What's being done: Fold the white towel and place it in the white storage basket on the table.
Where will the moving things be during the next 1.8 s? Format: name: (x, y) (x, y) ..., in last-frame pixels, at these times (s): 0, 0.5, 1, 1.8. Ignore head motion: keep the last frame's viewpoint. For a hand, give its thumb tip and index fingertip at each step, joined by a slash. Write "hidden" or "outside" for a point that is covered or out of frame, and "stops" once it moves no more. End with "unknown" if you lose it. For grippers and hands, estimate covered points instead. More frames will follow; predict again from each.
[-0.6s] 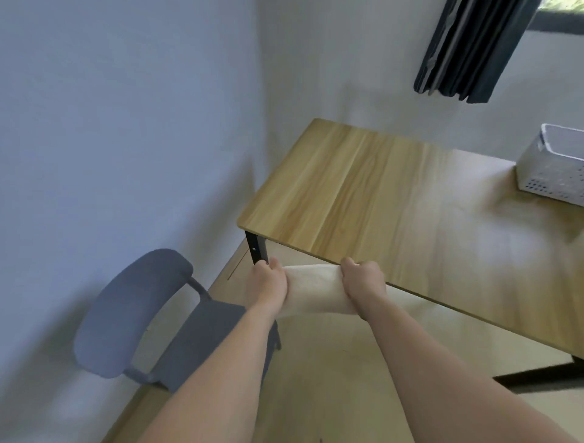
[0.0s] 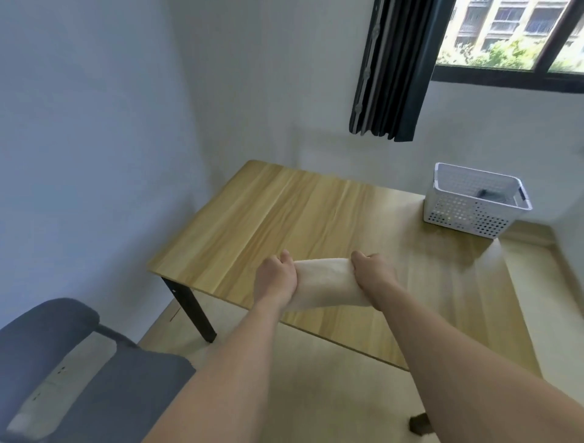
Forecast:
folded white towel: (325, 283) (433, 234) (477, 211) (506, 165)
left hand: (282, 249)/(281, 262) (396, 208)/(387, 224) (451, 194)/(443, 213) (501, 160)/(492, 168)
right hand: (356, 254)/(355, 267) (455, 204)/(456, 217) (488, 180)/(484, 190) (496, 137)/(496, 152)

